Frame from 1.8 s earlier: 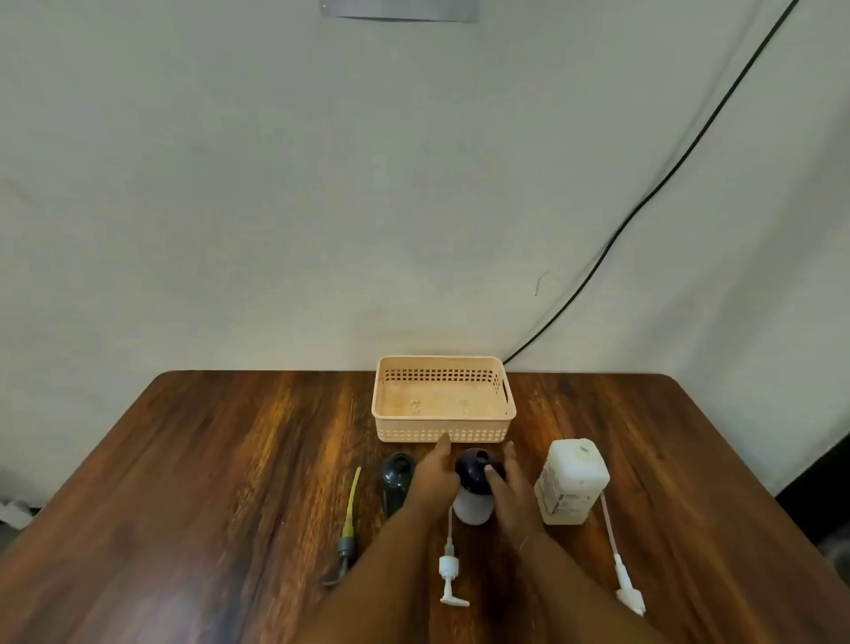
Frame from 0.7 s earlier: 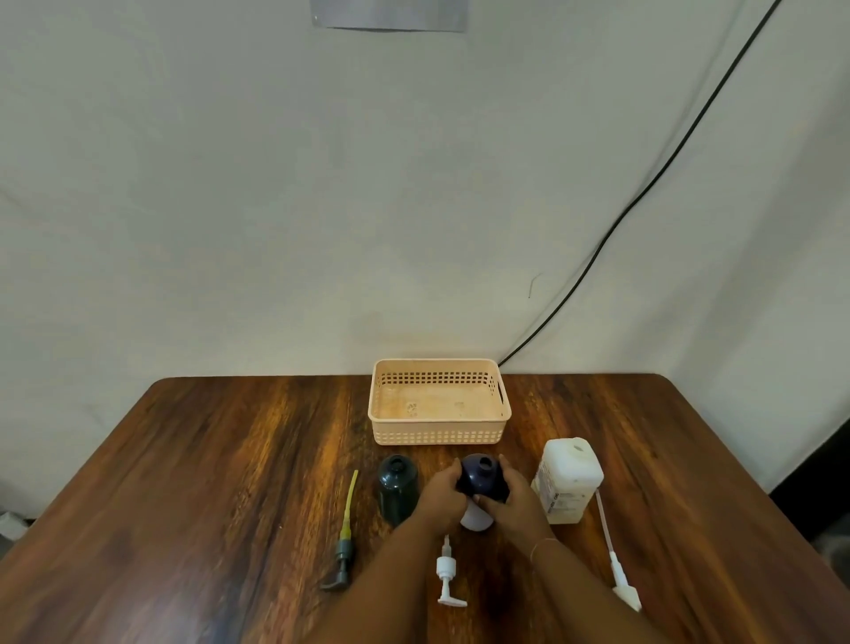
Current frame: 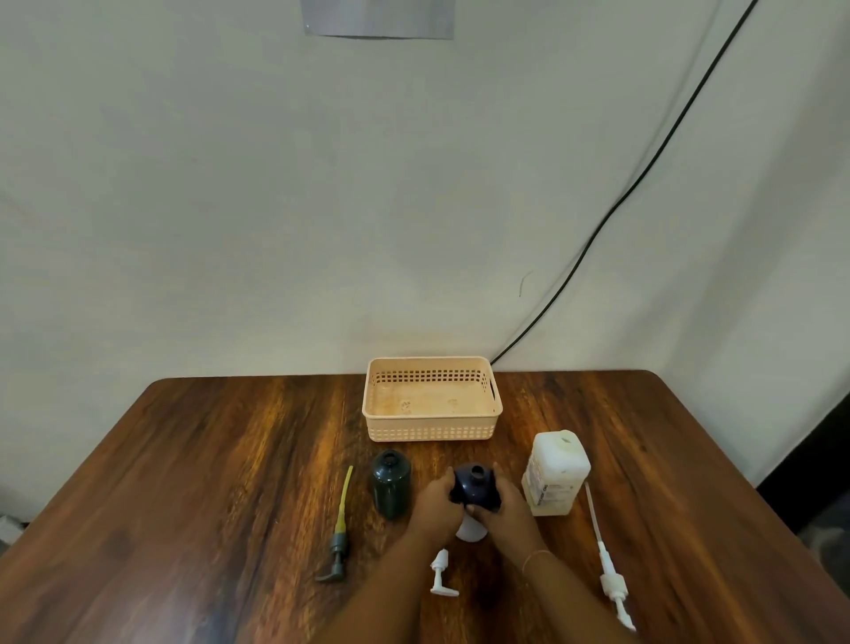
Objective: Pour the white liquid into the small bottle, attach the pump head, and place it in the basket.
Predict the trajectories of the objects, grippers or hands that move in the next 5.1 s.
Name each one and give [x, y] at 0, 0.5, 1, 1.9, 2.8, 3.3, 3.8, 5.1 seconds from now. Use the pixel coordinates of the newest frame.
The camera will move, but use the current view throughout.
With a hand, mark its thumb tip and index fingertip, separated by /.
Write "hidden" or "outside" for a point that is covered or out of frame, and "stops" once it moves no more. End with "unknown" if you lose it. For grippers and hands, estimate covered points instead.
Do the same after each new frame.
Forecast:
large white square bottle: [555, 473] [554, 470] [558, 475] [556, 474] [551, 461] [549, 458] [549, 455] [547, 444]
left hand: [457, 501]/[462, 479] [465, 490]/[456, 454] stops
right hand: [465, 504]/[486, 465] [525, 463]/[584, 449] [540, 471]/[585, 462] [504, 500]/[523, 461] [511, 526]/[506, 469] [511, 534]/[502, 475] [515, 535]/[503, 477] [519, 531]/[502, 472]

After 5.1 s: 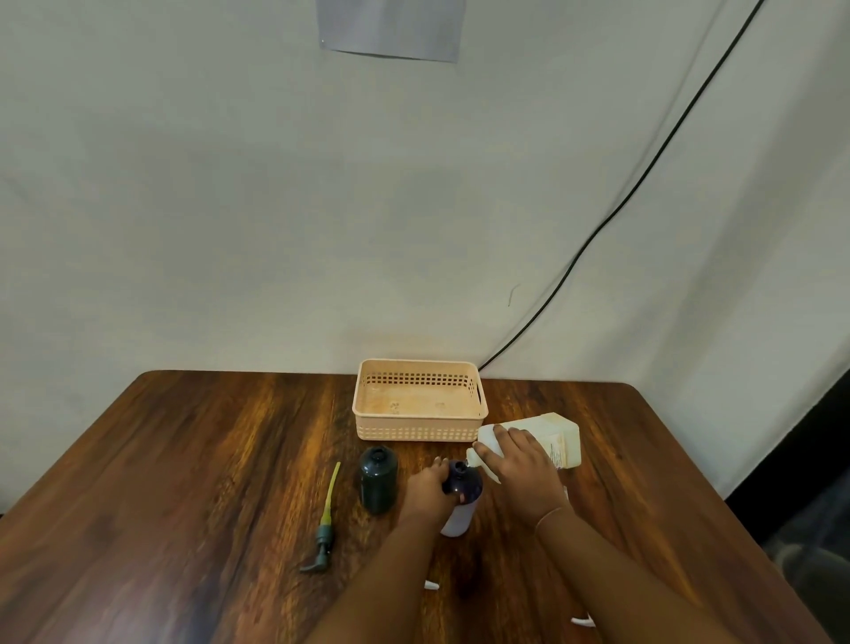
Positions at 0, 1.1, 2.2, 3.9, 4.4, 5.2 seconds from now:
large white square bottle: [529, 445] [516, 458] [540, 480] stops
short white pump head: [430, 584] [430, 584] [430, 584] [412, 545] [432, 486] [481, 404]
left hand: [453, 489]/[443, 452] [454, 487]/[444, 453] [450, 489]/[441, 449] [405, 523]/[415, 528] [424, 474]/[423, 487] [468, 390]/[468, 421]
right hand: [498, 526]/[485, 470] [491, 468]/[511, 417] [522, 477]/[573, 464] [423, 545]/[419, 532] [438, 492]/[431, 472] [480, 404]/[479, 403]

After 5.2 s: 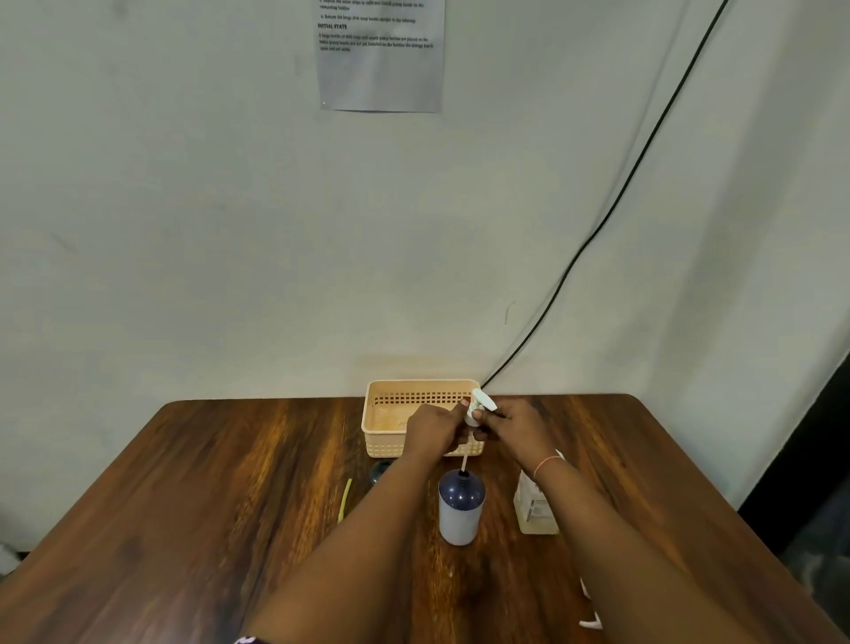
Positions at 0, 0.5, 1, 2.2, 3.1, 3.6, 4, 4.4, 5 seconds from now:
small blue bottle with white label: [461, 507] [461, 507] [461, 507] [462, 512] [461, 509] [459, 510] [459, 508] [458, 503] [463, 391]
short white pump head: [477, 412] [471, 451] [465, 472] [464, 474] [463, 472] [462, 472] [462, 474] [464, 468] [467, 364]
left hand: [464, 400]/[466, 429] [459, 444]/[455, 462] [449, 474]/[448, 484] [450, 485]/[451, 471] [451, 484]/[451, 478] [449, 484]/[452, 469] [451, 488]/[453, 467] [448, 492]/[444, 493] [440, 398]/[449, 384]
right hand: [476, 411]/[476, 412] [471, 453]/[470, 448] [465, 472]/[466, 473] [456, 485]/[464, 474] [457, 488]/[457, 475] [455, 481]/[457, 472] [456, 488]/[473, 478] [451, 484]/[473, 496] [454, 376]/[475, 383]

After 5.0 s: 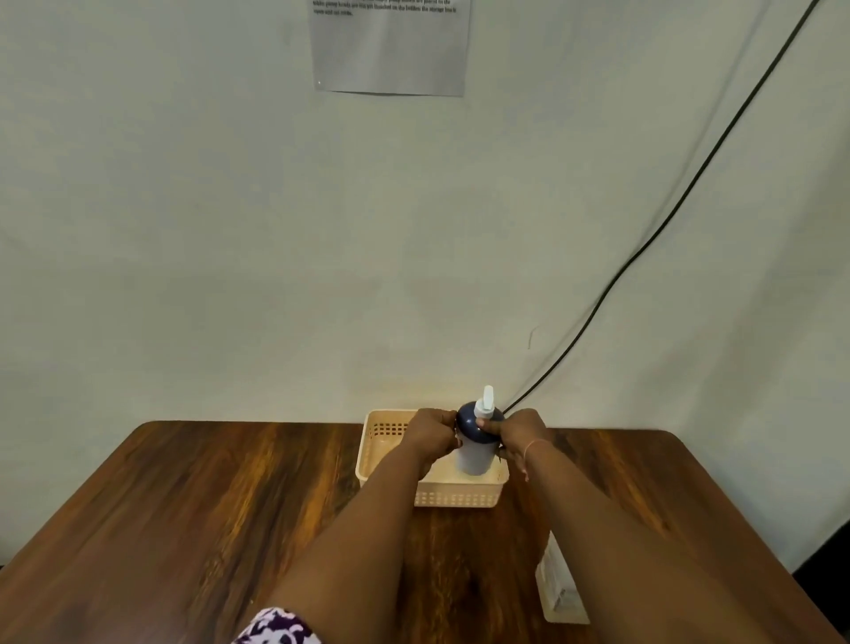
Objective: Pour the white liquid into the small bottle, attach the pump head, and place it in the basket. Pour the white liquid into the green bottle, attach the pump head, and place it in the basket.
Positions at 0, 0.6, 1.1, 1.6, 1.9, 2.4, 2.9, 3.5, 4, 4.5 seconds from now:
short white pump head: [485, 406] [472, 426] stops
dark green bottle: [382, 553] [382, 553] [382, 553] [382, 553] [382, 553] [382, 553] [382, 553] [386, 558] [402, 553] [436, 561]
left hand: [451, 448]/[462, 429] [446, 464]/[459, 444] [453, 456]/[460, 436] [448, 477]/[446, 449] [443, 507]/[443, 480] [446, 617]/[447, 572] [411, 634]/[398, 579] [370, 593]/[344, 536] [390, 586]/[386, 540] [440, 597]/[441, 562]
right hand: [469, 420]/[493, 426] [462, 442]/[481, 444] [465, 440]/[480, 443] [475, 453]/[473, 461] [476, 497]/[473, 497] [472, 595]/[479, 589] [447, 609]/[456, 597] [379, 614]/[387, 564] [394, 576]/[392, 547] [439, 571]/[435, 545]

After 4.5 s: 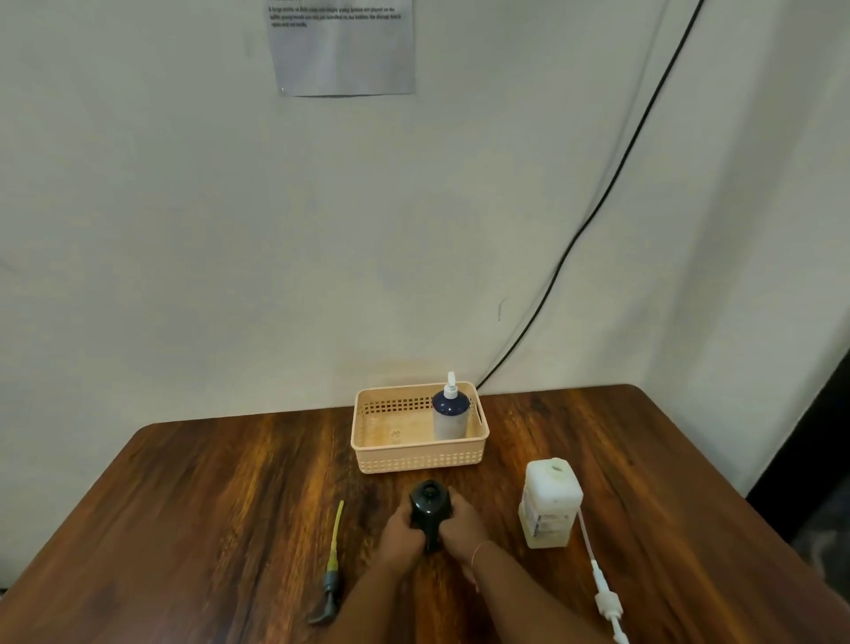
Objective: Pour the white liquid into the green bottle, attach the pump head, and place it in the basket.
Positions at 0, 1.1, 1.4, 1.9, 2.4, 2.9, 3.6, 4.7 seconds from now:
large white square bottle: [550, 503] [514, 496] [504, 494] [496, 482] [495, 468] [494, 462] [496, 461] [507, 489]

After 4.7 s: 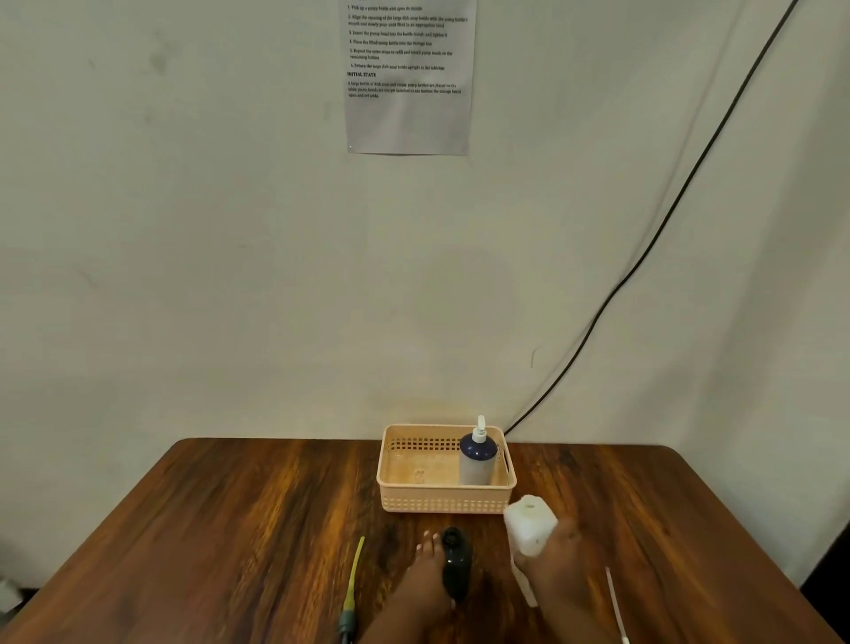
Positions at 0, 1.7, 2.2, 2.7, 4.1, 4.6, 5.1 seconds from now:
large white square bottle: [534, 544] [553, 561] stops

